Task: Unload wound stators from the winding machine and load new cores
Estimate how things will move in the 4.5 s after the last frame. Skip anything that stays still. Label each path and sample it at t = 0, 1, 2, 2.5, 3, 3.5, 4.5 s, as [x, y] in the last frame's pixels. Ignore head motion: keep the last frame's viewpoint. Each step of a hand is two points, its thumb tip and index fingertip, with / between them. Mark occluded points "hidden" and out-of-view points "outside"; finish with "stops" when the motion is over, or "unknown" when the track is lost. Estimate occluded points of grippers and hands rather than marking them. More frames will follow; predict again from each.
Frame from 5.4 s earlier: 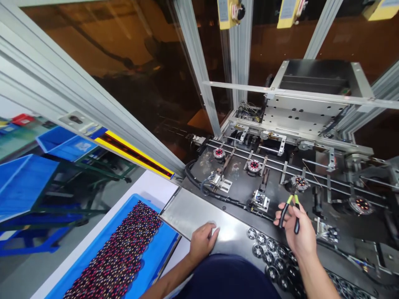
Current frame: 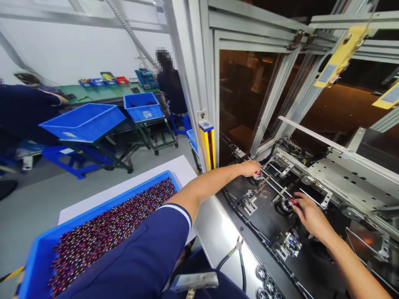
red wound stator: [293, 202] [220, 228] stops
copper wound stator: hidden [342, 258] [342, 256] [349, 258] outside outside [206, 224]
copper wound stator: hidden outside outside outside outside outside [295, 283]
right hand: [292, 205]/[292, 205] outside/[340, 295] outside outside outside outside outside/[287, 284]

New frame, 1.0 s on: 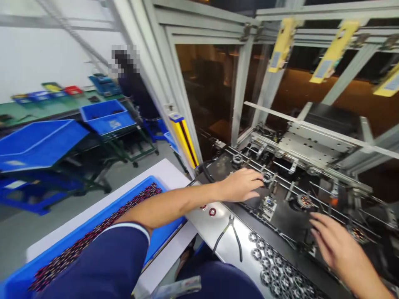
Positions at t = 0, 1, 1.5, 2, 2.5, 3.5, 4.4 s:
copper wound stator: [305, 200] [309, 203] [313, 202] [343, 233] [321, 233] [197, 208] [198, 211]
copper wound stator: [357, 233] [356, 237] [356, 236] [355, 236] [353, 234] [279, 232] [207, 224]
left hand: [257, 197]/[260, 189] [305, 209]/[309, 203] [319, 209]/[319, 203] [335, 238]/[343, 233] [322, 248]/[308, 220] [202, 212]/[195, 206] [206, 227]/[204, 219]
right hand: [313, 237]/[305, 225] [353, 240]/[353, 233] [353, 241]/[352, 234] [353, 240]/[352, 234] [352, 237]/[353, 235] [279, 244]/[272, 234] [255, 267]/[251, 258]

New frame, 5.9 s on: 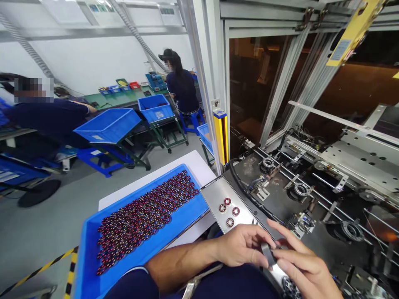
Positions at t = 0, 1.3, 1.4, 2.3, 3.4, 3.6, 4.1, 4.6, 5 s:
bare gray stator core: [268, 253] [267, 163] stops
bare gray stator core: hidden hidden hidden hidden outside [284, 290] outside [300, 189] [298, 189]
left hand: [266, 271]/[272, 249] [226, 204]/[222, 192] [226, 204]/[222, 192] [245, 236]/[250, 223] outside/[287, 289] outside/[286, 282] outside/[305, 283] [277, 281]/[289, 290] [276, 290]/[271, 273]
right hand: [277, 260]/[267, 260] [264, 163]/[265, 162] [263, 164]/[265, 162] [277, 180]/[270, 171] outside/[293, 297] outside/[287, 291] outside [299, 190]/[298, 188] [296, 189]/[296, 186]

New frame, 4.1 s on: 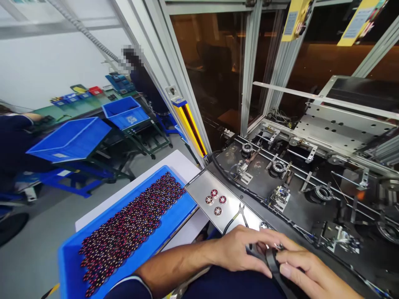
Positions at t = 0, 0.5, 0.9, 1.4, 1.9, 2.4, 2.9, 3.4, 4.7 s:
bare gray stator core: [272, 260] [278, 165] [277, 166] [276, 167] [276, 165] [279, 167] stops
bare gray stator core: hidden hidden [263, 240] [259, 237] [238, 209] [253, 245] outside [323, 193] [321, 191]
bare gray stator core: hidden hidden hidden hidden hidden hidden hidden [286, 278] [258, 240]
left hand: [273, 283]/[278, 243] [265, 251]/[276, 255] [266, 258]/[260, 246] [264, 248]/[263, 238] [242, 217]/[239, 206] [250, 270]/[245, 232] outside/[285, 290] [283, 298]/[292, 288] [257, 246]/[258, 238]
right hand: [282, 270]/[269, 265] [276, 167]/[276, 165] [274, 166]/[275, 164] [273, 167]/[275, 167] [275, 162]/[278, 164] [260, 256]/[252, 243] outside [325, 194]/[324, 192] [319, 196]/[320, 197]

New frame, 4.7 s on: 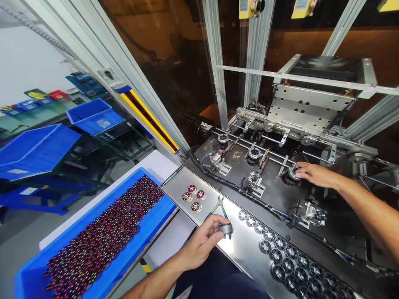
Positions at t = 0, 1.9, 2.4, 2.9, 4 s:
bare gray stator core: [226, 228] [355, 200] [354, 201] [352, 201] hidden
left hand: [222, 234]/[227, 226] [210, 217]/[214, 198] [209, 216]/[214, 201] [195, 211]/[199, 196] [199, 212]/[201, 196]
right hand: [292, 177]/[293, 178] [359, 196]/[358, 193] unknown

